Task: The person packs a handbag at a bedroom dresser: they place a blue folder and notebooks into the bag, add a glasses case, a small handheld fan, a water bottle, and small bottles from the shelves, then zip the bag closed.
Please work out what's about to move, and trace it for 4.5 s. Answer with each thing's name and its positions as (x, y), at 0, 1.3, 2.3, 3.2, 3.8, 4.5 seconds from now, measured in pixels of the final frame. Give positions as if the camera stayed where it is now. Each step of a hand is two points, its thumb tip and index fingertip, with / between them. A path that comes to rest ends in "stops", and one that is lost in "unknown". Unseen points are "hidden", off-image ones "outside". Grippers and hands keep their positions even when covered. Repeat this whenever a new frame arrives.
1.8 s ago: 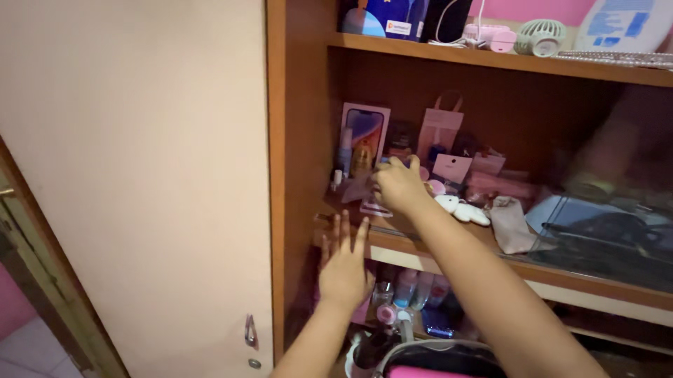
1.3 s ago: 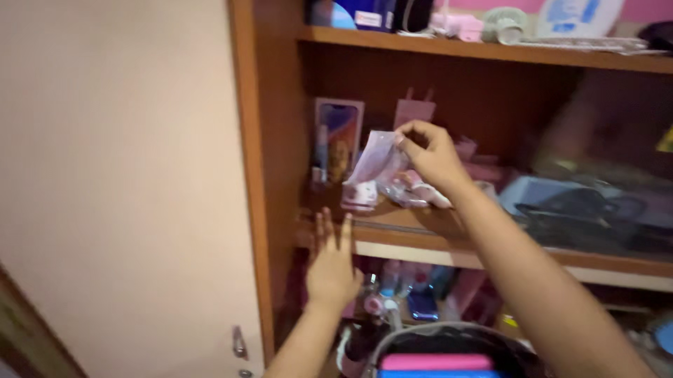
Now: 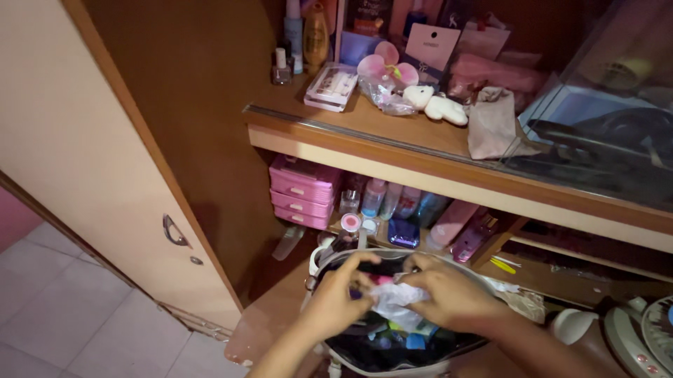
sheer white drawstring pouch with round case: (397, 300) (382, 324) hidden hidden hidden hidden
left hand: (374, 302)/(378, 263) (374, 304)/(373, 310) (397, 86)/(437, 59) outside outside unknown
right hand: (416, 304)/(398, 287) (415, 347)/(411, 344) (498, 121)/(457, 82) outside outside unknown

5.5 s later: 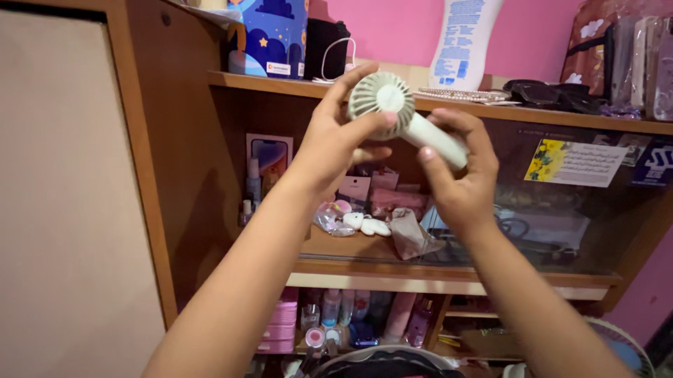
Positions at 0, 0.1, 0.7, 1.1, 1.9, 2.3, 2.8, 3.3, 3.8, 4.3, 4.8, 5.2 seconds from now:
mint green handheld fan: (400, 118) (393, 136) (380, 236) (410, 286) outside outside outside outside outside outside stops
left hand: (390, 120)/(376, 69) (380, 143)/(365, 89) (386, 249)/(365, 206) (380, 309)/(373, 283) outside outside outside outside outside outside (359, 335)/(398, 327) (269, 335)/(284, 321)
right hand: (427, 151)/(438, 120) (434, 163)/(427, 138) (391, 272)/(390, 236) (409, 302)/(408, 284) outside outside outside outside outside outside (353, 377)/(336, 347) (382, 357)/(373, 330)

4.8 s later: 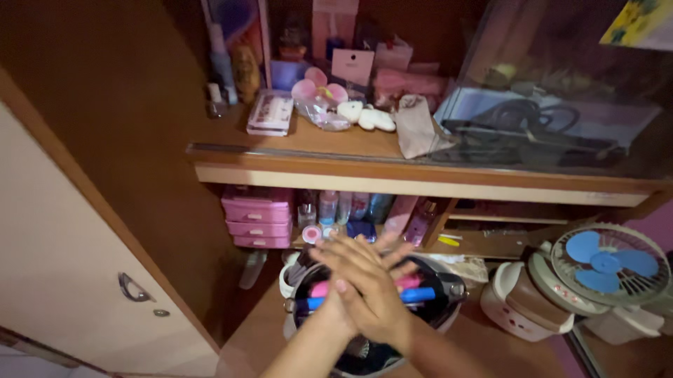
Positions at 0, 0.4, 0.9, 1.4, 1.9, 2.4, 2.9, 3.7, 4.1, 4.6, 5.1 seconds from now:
sliding glass door with yellow flower sticker: (563, 79) (563, 79) (563, 79) (563, 79) (563, 79) (563, 79) (563, 79) (612, 75) (604, 77) (506, 59) (331, 45)
left hand: (351, 237)/(394, 231) (258, 235)/(274, 221) (246, 250)/(256, 235) (290, 213)/(291, 184) (278, 228)/(278, 196) (265, 268)/(263, 238) (257, 263)/(254, 233) (284, 173)/(285, 145) (300, 160)/(307, 118) (369, 117)/(397, 66) (437, 67)/(489, 13)
right hand: (339, 280)/(321, 251) (376, 256)/(368, 231) (383, 227)/(375, 212) (438, 205)/(455, 165) (363, 130)/(354, 93) (333, 134)/(332, 116) (324, 135)/(318, 105) (568, 68)/(646, 29) (563, 72)/(631, 37) (448, 68)/(514, 27) (276, 76)/(330, 22)

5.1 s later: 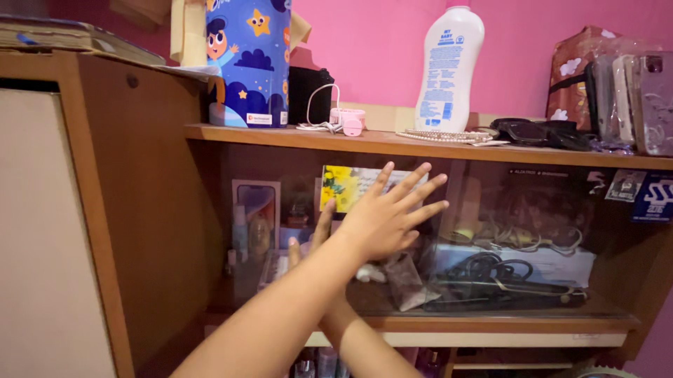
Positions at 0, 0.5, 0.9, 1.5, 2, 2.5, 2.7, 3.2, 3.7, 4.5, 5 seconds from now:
sliding glass door with yellow flower sticker: (339, 237) (327, 231) (320, 233) (321, 227) (327, 244) stops
clear perfume bottle with pink cap: (305, 370) (305, 370) (305, 370) (305, 370) (305, 370) (305, 370) (305, 370) (302, 376) (304, 375) outside (360, 353)
left hand: (413, 236)/(442, 202) (382, 223)/(414, 197) (355, 218)/(385, 192) (363, 225)/(377, 190) outside/(389, 362) outside outside outside outside outside/(377, 373) outside/(347, 342)
right hand: (288, 246)/(331, 209) (267, 270)/(296, 226) (251, 268)/(278, 221) (355, 293)/(340, 280) (446, 309)/(433, 302) outside outside (304, 377)/(303, 351) outside/(310, 354) outside/(394, 358) (376, 370)/(370, 337)

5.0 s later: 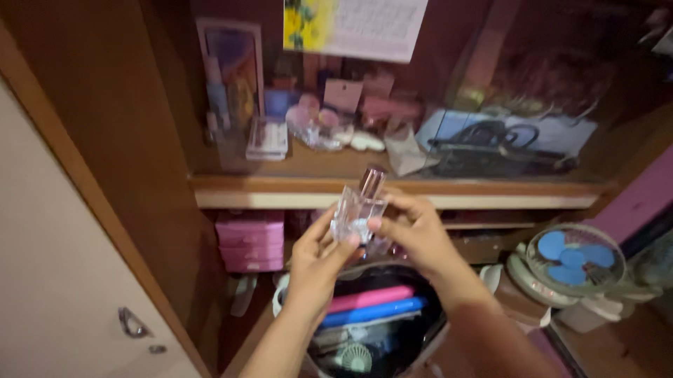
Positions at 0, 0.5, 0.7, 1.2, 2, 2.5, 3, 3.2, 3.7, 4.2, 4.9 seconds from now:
clear perfume bottle with pink cap: (360, 210) (385, 210) (391, 224) (399, 328) (396, 328) (394, 330) (394, 340) (393, 336) hidden hidden hidden
dark blue powder compact: (352, 248) (352, 248) (352, 248) (352, 248) (352, 248) (352, 248) (352, 248) (352, 248) (352, 248) (348, 250) (346, 261)
left hand: (355, 239)/(343, 204) (348, 256)/(358, 240) (359, 282)/(372, 269) outside/(405, 373) outside outside outside outside (354, 314)/(366, 309) (311, 300)/(325, 286) (304, 269)/(321, 262)
right hand: (372, 226)/(366, 200) (401, 214)/(392, 201) (409, 228)/(396, 215) (404, 336)/(391, 325) (400, 329)/(401, 330) (403, 334)/(408, 332) (405, 330)/(406, 322) (409, 355)/(409, 334) (349, 253)/(344, 240) (356, 268)/(353, 248) (360, 283)/(349, 253)

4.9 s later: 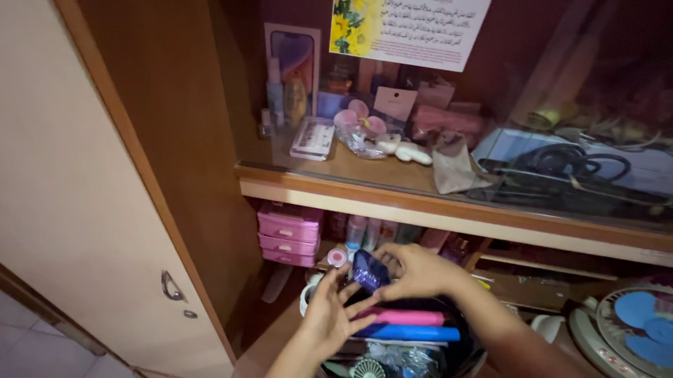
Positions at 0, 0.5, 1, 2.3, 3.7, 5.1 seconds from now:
dark blue powder compact: (369, 272) (393, 272) (405, 262) (411, 283) (416, 291) (388, 375)
left hand: (332, 272)/(350, 268) (354, 253)/(382, 236) (365, 248)/(416, 251) (370, 256)/(424, 262) (384, 254)/(387, 238) outside
right hand: (383, 298)/(379, 265) (402, 305)/(404, 247) (433, 210)/(428, 236) (438, 258)/(411, 242) (426, 294)/(407, 259) outside/(385, 371)

